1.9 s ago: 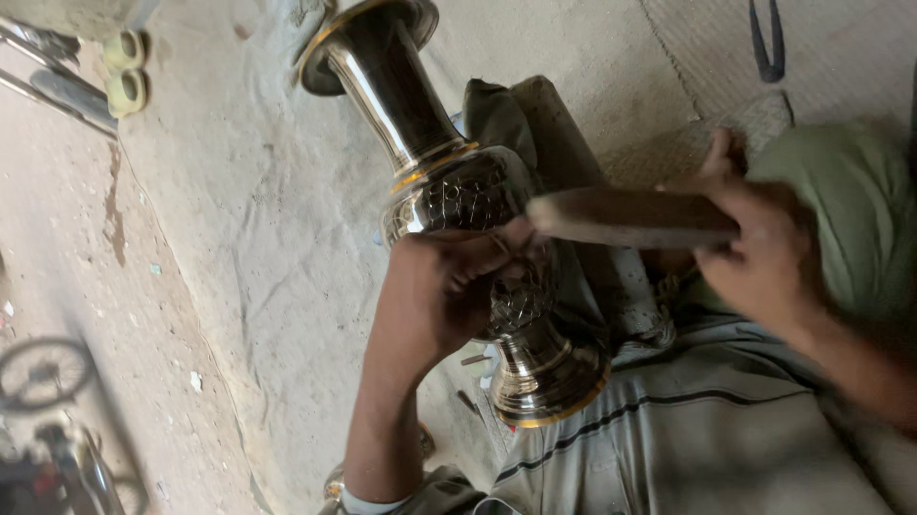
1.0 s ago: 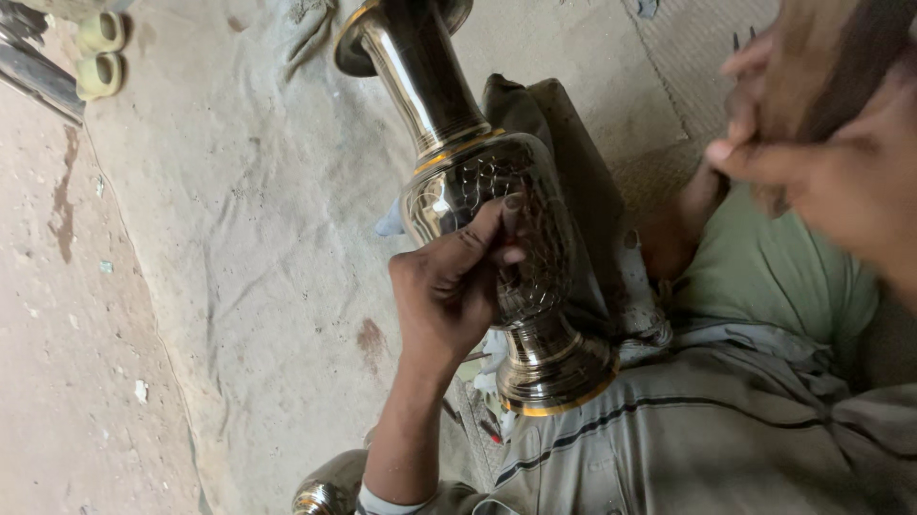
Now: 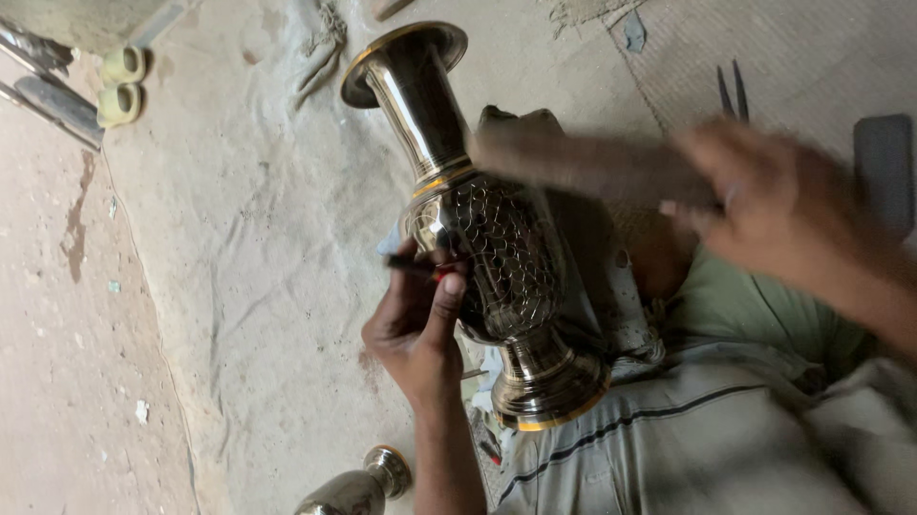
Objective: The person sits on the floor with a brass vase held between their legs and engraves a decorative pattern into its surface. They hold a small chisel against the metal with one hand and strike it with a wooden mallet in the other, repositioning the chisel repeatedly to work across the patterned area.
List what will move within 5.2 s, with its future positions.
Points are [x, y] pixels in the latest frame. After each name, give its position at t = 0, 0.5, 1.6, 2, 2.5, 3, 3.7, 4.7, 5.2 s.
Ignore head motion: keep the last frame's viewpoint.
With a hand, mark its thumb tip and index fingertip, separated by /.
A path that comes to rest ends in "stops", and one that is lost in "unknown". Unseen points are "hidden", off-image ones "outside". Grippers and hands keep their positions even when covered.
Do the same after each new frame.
flat wooden mallet stick: [623, 172] [620, 196] [795, 236] [804, 129] [607, 107] [555, 170] [652, 176] [602, 27] [708, 156]
small chisel with red band: [427, 267] [521, 246] [554, 291] [523, 252] [483, 250] [446, 281] [508, 248] [473, 242] [516, 252]
left hand: [457, 281]/[419, 246] [516, 275]/[525, 210] [500, 304]/[557, 285] [500, 291]/[528, 230] [483, 288]/[474, 241] [474, 279]/[423, 249] [481, 282]/[503, 231] [488, 265]/[465, 222] [477, 275]/[515, 241]
right hand: [662, 208]/[666, 152] [644, 240]/[643, 197] [662, 284]/[677, 294] [704, 217]/[726, 223] [654, 166]/[640, 137] [677, 149]/[593, 123] [675, 205]/[665, 151] [652, 122]/[626, 78] [675, 214]/[691, 168]

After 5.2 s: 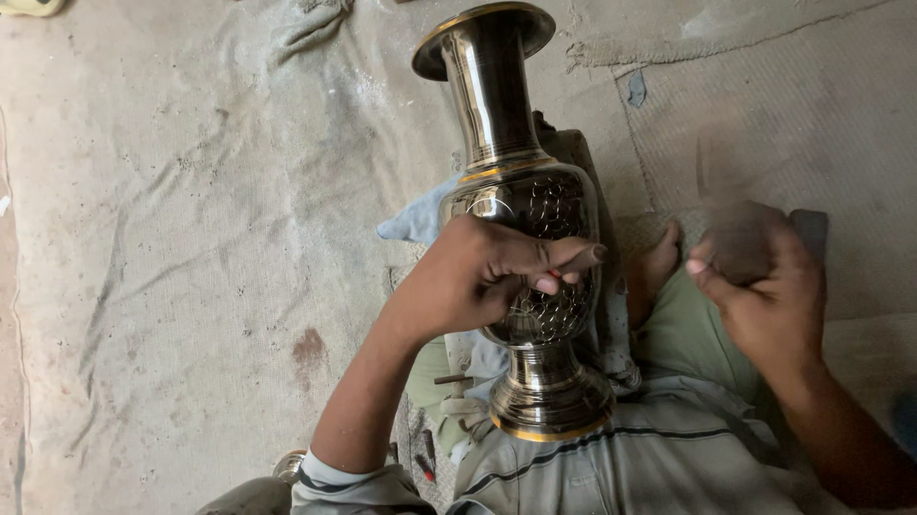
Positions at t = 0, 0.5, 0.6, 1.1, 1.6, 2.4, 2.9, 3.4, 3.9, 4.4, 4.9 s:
flat wooden mallet stick: [735, 215] [668, 198] [662, 171] [564, 128] [809, 108] [755, 131] [567, 126] [734, 152] [669, 228] [692, 244] [618, 23]
small chisel with red band: [570, 265] [545, 248] [519, 251] [490, 249] [562, 250] [533, 236] [486, 238] [557, 227] [579, 238] [565, 241] [491, 226]
left hand: [518, 280]/[578, 254] [513, 279]/[547, 244] [518, 274]/[523, 233] [509, 255]/[482, 226] [524, 279]/[567, 234] [517, 261]/[538, 215] [510, 246]/[464, 208] [536, 255]/[562, 209] [541, 258]/[593, 224] [531, 246]/[579, 216] [515, 233]/[471, 196]
right hand: [693, 259]/[719, 222] [715, 229]/[697, 190] [706, 203]/[683, 167] [685, 115]/[580, 82] [726, 223]/[745, 200] [717, 220]/[733, 182] [703, 108]/[608, 75] [726, 201]/[741, 157] [679, 268]/[695, 232] [726, 264]/[719, 232] [679, 109]/[670, 74]

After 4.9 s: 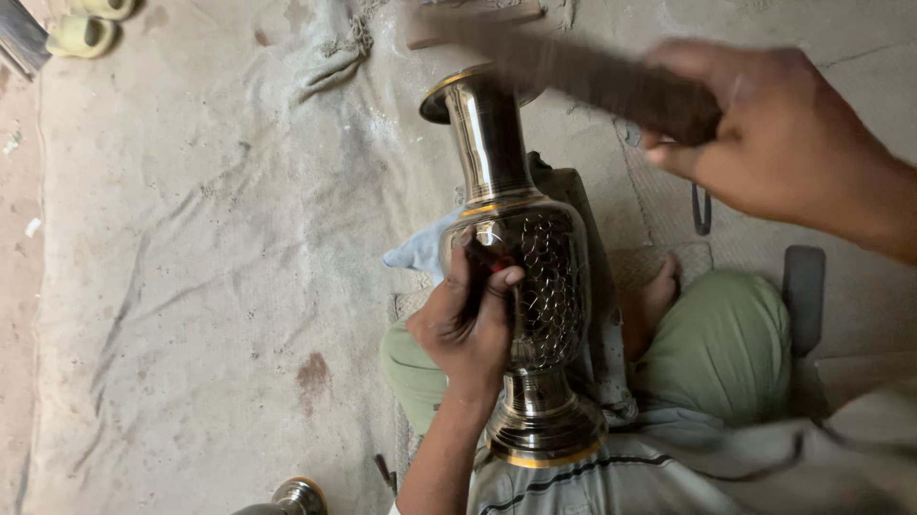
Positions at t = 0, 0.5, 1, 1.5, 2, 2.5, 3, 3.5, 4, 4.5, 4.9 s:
flat wooden mallet stick: [602, 79] [642, 210] [779, 305] [661, 255] [594, 169] [624, 163] [664, 134] [631, 278] [593, 254] [598, 273] [605, 259]
small chisel with red band: [486, 259] [530, 250] [569, 279] [521, 240] [492, 260] [497, 252] [532, 253] [384, 219] [385, 209] [578, 241] [580, 255]
left hand: [509, 266]/[467, 231] [528, 264]/[546, 224] [518, 294]/[578, 274] [529, 263]/[537, 211] [511, 266]/[499, 229] [507, 268]/[496, 223] [526, 276]/[538, 239] [402, 232]/[382, 195] [390, 212]/[373, 186] [568, 277]/[591, 220] [563, 276]/[606, 234]
right hand: [660, 155]/[651, 124] [711, 223]/[686, 205] [701, 299]/[718, 291] [660, 292]/[676, 262] [697, 182]/[637, 137] [724, 156]/[675, 108] [664, 233]/[665, 206] [610, 318]/[613, 293] [575, 318]/[565, 285] [613, 316]/[632, 282] [628, 295]/[639, 264]

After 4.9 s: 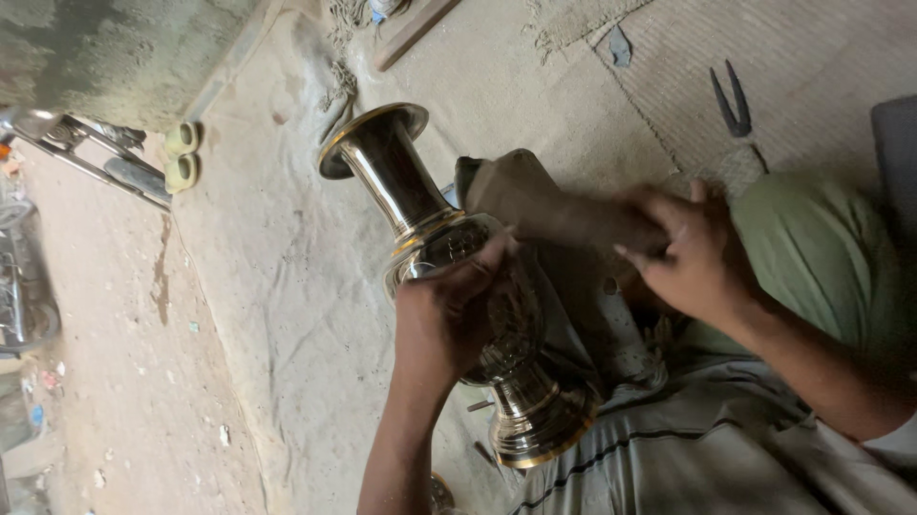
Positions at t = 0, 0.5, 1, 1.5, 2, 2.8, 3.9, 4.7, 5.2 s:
flat wooden mallet stick: [587, 222] [609, 244] [630, 237] [624, 238] [439, 101] [661, 141] [491, 221] [477, 145] [613, 231]
small chisel with red band: [502, 255] [522, 263] [372, 327] [430, 303] [439, 313] [488, 290] [439, 329] [448, 291] [486, 294]
left hand: [498, 278]/[513, 228] [501, 284]/[531, 241] [386, 339]/[359, 301] [453, 314]/[405, 274] [464, 311]/[401, 302] [477, 316]/[482, 269] [461, 324]/[407, 309] [461, 315]/[440, 278] [469, 323]/[483, 270]
right hand: [626, 250]/[625, 215] [633, 271]/[644, 248] [632, 273]/[668, 207] [640, 279]/[657, 227] [504, 186]/[467, 155] [639, 240]/[638, 211] [581, 173]/[531, 171] [601, 160]/[539, 151] [648, 238]/[640, 206]

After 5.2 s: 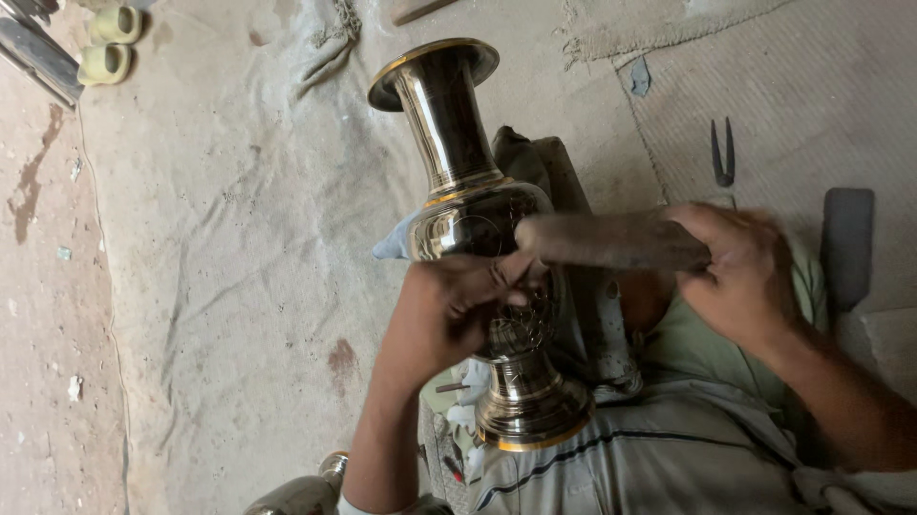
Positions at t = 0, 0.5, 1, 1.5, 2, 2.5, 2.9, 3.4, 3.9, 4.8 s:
flat wooden mallet stick: [630, 242] [713, 224] [641, 138] [633, 188] [656, 183] [608, 126] [495, 160] [559, 165] [545, 125] [622, 163]
small chisel with red band: [524, 272] [546, 273] [493, 259] [447, 242] [530, 243] [468, 252] [462, 275] [463, 274] [452, 267] [500, 221]
left hand: [491, 298]/[536, 246] [502, 295]/[543, 282] [483, 284]/[490, 238] [471, 258]/[429, 207] [514, 266]/[542, 215] [475, 269]/[464, 232] [473, 284]/[434, 251] [476, 283]/[435, 255] [475, 268]/[420, 245] [492, 258]/[497, 192]
right hand: [661, 255]/[664, 224] [676, 264]/[688, 235] [669, 184]/[640, 158] [655, 235]/[673, 179] [647, 247]/[656, 199] [632, 162]/[618, 131] [628, 139]/[573, 131] [674, 138]/[601, 111] [634, 113]/[573, 71] [716, 181]/[672, 155]

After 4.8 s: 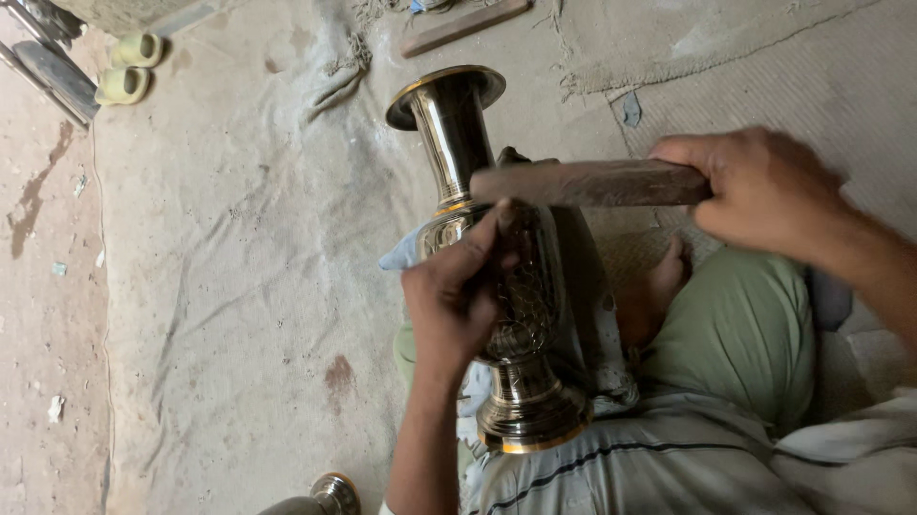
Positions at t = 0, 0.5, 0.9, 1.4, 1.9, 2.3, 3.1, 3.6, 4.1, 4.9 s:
flat wooden mallet stick: [616, 183] [686, 159] [636, 107] [556, 164] [500, 132] [592, 121] [568, 180] [571, 160] [706, 302] [609, 197]
small chisel with red band: [504, 229] [538, 235] [498, 228] [460, 255] [451, 255] [473, 232] [463, 225] [383, 222] [352, 243] [489, 222]
left hand: [496, 265]/[502, 202] [503, 269]/[547, 214] [494, 251]/[497, 204] [472, 274]/[447, 232] [469, 269]/[424, 232] [483, 256]/[477, 218] [464, 247]/[451, 203] [392, 228]/[370, 210] [368, 246]/[338, 225] [494, 256]/[491, 193]
right hand: [703, 200]/[662, 176] [631, 249]/[640, 217] [631, 200]/[618, 148] [644, 151]/[580, 130] [593, 119]/[546, 109] [643, 155]/[590, 113] [618, 218]/[603, 178] [566, 233]/[552, 199] [677, 401]/[648, 243] [653, 248]/[648, 187]

